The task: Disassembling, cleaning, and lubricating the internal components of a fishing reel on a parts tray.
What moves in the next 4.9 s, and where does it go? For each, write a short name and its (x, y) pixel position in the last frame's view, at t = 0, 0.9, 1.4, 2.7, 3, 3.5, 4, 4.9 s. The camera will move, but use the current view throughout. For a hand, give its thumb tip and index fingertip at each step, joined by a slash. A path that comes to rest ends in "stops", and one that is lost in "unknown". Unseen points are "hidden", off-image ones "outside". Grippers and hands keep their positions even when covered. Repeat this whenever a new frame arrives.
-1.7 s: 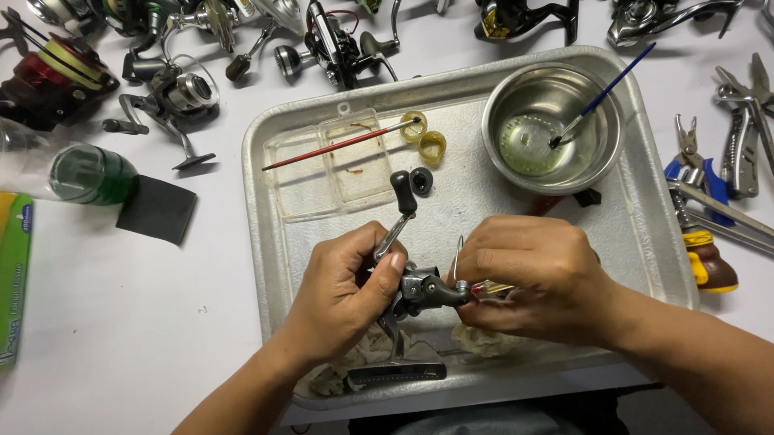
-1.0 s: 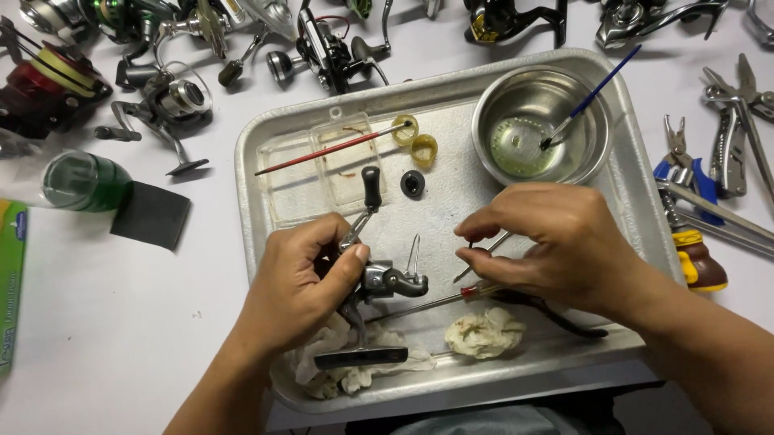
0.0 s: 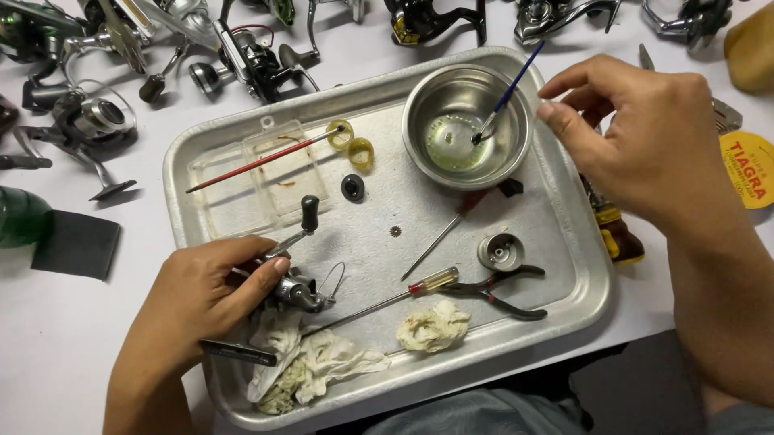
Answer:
metal reel spool: (501, 253) (501, 253) (504, 252) (380, 129) (376, 122) stops
left hand: (281, 265)/(277, 266) (246, 272)/(237, 231) (363, 138)/(370, 150) (321, 241)/(343, 240) (348, 228)/(353, 236) (374, 217)/(368, 240) (398, 224)/(408, 226) (494, 284)/(497, 285)
right hand: (542, 109)/(542, 103) (549, 113)/(569, 108) (516, 289)/(483, 258) (388, 155)/(358, 111) (426, 115)/(413, 61) (601, 59)/(631, 11) (614, 78)/(624, 57) (559, 63)/(577, 23)

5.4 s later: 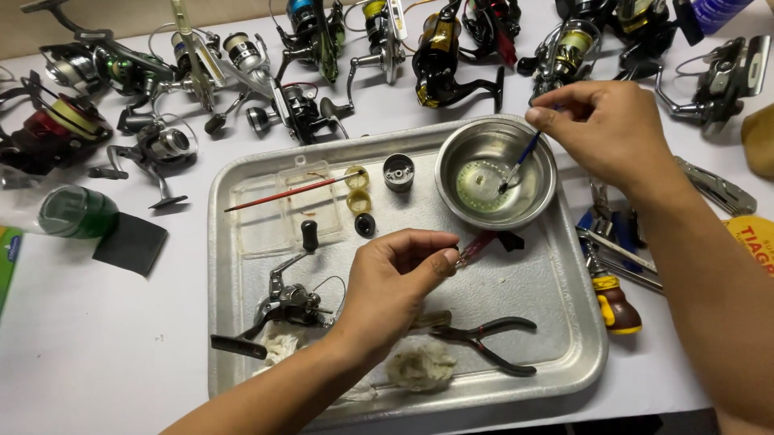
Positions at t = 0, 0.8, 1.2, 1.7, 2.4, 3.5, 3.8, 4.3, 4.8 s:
small dark washer: (458, 249) (467, 214) (489, 191) (488, 187) (492, 179) (501, 175) (508, 174) (514, 176) (515, 178)
blue-handled brush: (527, 150) (544, 164) (599, 162) (580, 172) (553, 186) (563, 174) (561, 178) stops
left hand: (457, 255)/(459, 244) (463, 217)/(471, 208) (485, 193)/(478, 189) (482, 190)/(489, 187) (486, 182)/(480, 181) (497, 177)/(490, 172) (503, 177)/(498, 169) (506, 180)/(507, 163) (513, 176)/(515, 184)
right hand: (529, 115)/(535, 110) (528, 176)/(531, 162) (589, 152)/(605, 153) (530, 174)/(524, 166) (560, 187)/(568, 186) (561, 174)/(565, 171) (566, 177)/(571, 173) (534, 178)/(535, 166) (522, 181)/(531, 177)

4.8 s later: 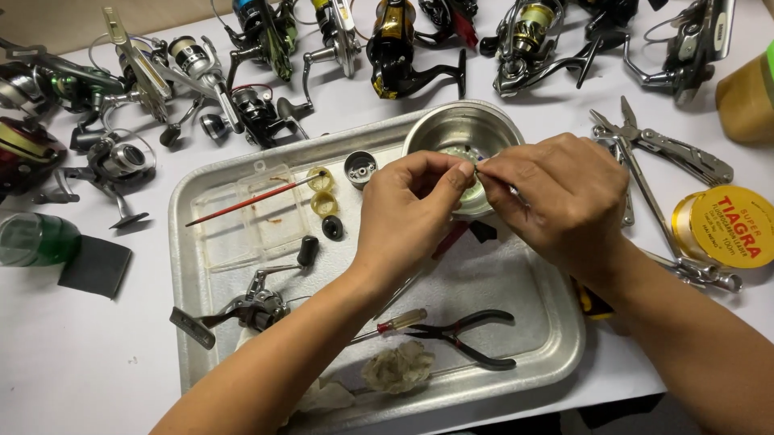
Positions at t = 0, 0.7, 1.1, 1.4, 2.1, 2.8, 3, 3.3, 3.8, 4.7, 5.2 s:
small dark washer: (474, 167) (455, 166) (455, 164) (454, 165) (457, 168) (458, 170) (462, 172) (473, 188) (480, 189) hidden hidden
blue-handled brush: (518, 166) (510, 171) (516, 168) (513, 172) (530, 158) (511, 155) (517, 151) (475, 150) stops
small crumpled tissue wad: (398, 367) (398, 367) (398, 367) (398, 367) (398, 367) (398, 367) (398, 367) (398, 367) (398, 367) (434, 230) (433, 234)
left hand: (467, 166)/(473, 174) (449, 160)/(455, 177) (447, 159)/(454, 174) (449, 160)/(455, 175) (450, 168)/(455, 176) (451, 169)/(458, 177) (454, 170)/(460, 177) (466, 188)/(470, 182) (424, 370)/(399, 345) (428, 243)/(432, 232) (435, 234)/(430, 229)
right hand: (477, 171)/(486, 165) (513, 169)/(516, 165) (514, 164)/(515, 164) (515, 165)/(516, 164) (527, 153)/(530, 150) (507, 149)/(509, 142) (502, 149)/(510, 129) (473, 183)/(486, 178) (479, 187)/(494, 188) (457, 250)/(444, 240) (451, 249)/(457, 239)

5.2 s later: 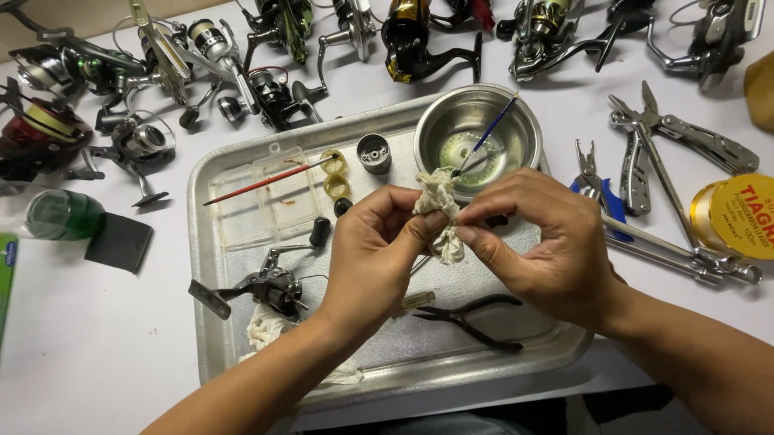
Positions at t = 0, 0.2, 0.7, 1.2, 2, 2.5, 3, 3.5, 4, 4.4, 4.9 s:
metal reel spool: (374, 153) (374, 153) (374, 153) (374, 153) (374, 153) (374, 153) (377, 153) (371, 215) (414, 333) (390, 332) (408, 308)
small crumpled tissue wad: (439, 213) (436, 210) (425, 248) (401, 272) (415, 382) (388, 305) (507, 211) (490, 229) (472, 247) (430, 297) (418, 279)
left hand: (442, 216)/(437, 211) (438, 216)/(437, 206) (430, 263)/(417, 261) (403, 281)/(386, 279) (390, 405)/(392, 388) (391, 314)/(383, 316) (391, 192)/(359, 146) (369, 235)/(357, 197) (421, 370)/(428, 302) (421, 361)/(399, 296) (417, 331)/(409, 277)
right hand: (457, 229)/(464, 219) (458, 227)/(462, 218) (447, 264)/(450, 248) (429, 280)/(435, 270) (373, 198)/(377, 193) (395, 334)/(374, 288) (498, 222)/(507, 234) (491, 247)/(499, 267) (485, 241)/(466, 233) (452, 316)/(436, 282) (430, 312)/(409, 296)

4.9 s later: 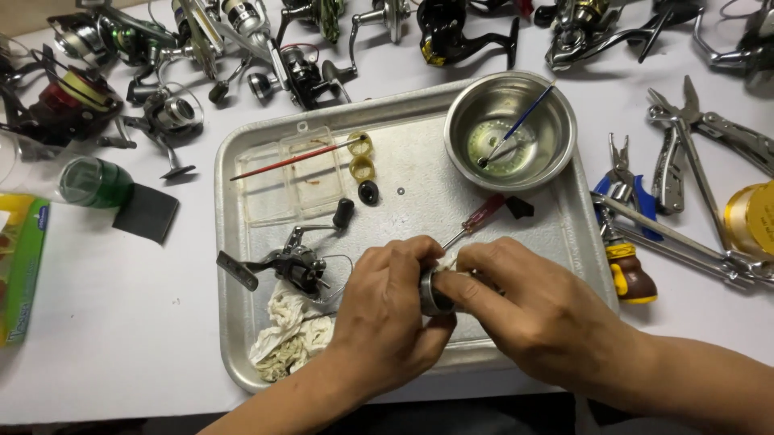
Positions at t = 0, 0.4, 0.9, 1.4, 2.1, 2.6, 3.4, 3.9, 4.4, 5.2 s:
metal reel spool: (433, 292) (440, 291) (443, 302) (437, 304) (423, 296) (414, 305) (435, 297) (423, 304) (433, 320) (434, 317)
small crumpled tissue wad: (449, 263) (450, 274) (452, 290) (441, 288) (424, 290) (464, 281) (448, 307) (450, 289) (437, 309) (434, 313)
left hand: (441, 316)/(437, 262) (447, 301)/(445, 256) (454, 324)/(458, 270) (446, 321)/(450, 274) (431, 320)/(434, 255) (441, 321)/(426, 255) (464, 304)/(444, 256) (435, 326)/(450, 248) (464, 336)/(465, 260) (451, 335)/(459, 264)
right hand: (460, 296)/(438, 280) (459, 299)/(454, 299) (462, 317)/(451, 300) (460, 299)/(440, 297) (439, 302)/(434, 290) (487, 298)/(473, 285) (435, 317)/(482, 327) (466, 295)/(463, 292) (451, 316)/(458, 320) (444, 317)/(477, 331)

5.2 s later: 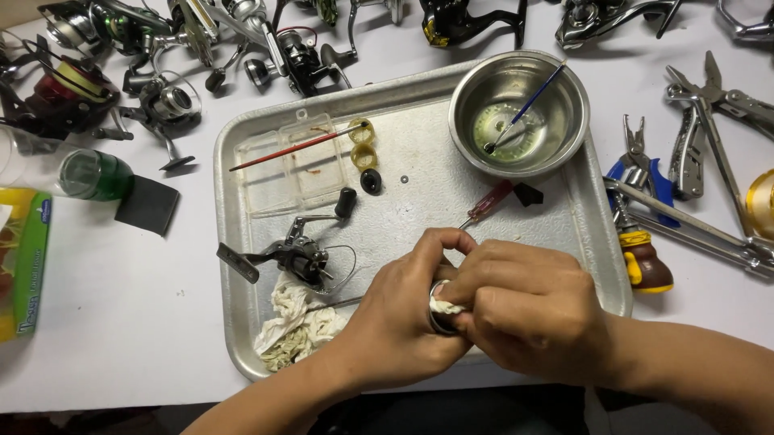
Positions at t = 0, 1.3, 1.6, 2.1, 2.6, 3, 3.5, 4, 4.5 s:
small silver washer: hidden hidden hidden (414, 256) (414, 256) (414, 256) (420, 261) (427, 268) (436, 276)
metal reel spool: (444, 307) (438, 302) (442, 320) (373, 251) (407, 108) (411, 120) stops
small crumpled tissue wad: (445, 304) (477, 330) (604, 316) (611, 176) (523, 198) (529, 208) (438, 328) (438, 323) (437, 317)
left hand: (463, 326)/(470, 253) (449, 315)/(459, 247) (496, 335)/(465, 268) (407, 282)/(387, 219) (389, 128)/(408, 92) (378, 126)/(408, 91) (399, 245)/(399, 257) (410, 256)/(406, 259) (420, 282)/(428, 286)
right hand: (456, 309)/(490, 323) (482, 336)/(472, 317) (616, 315)/(571, 294) (620, 187)/(621, 165) (534, 214)/(543, 205) (507, 240)/(534, 206) (450, 341)/(448, 336) (426, 379)/(432, 342) (450, 276)/(447, 284)

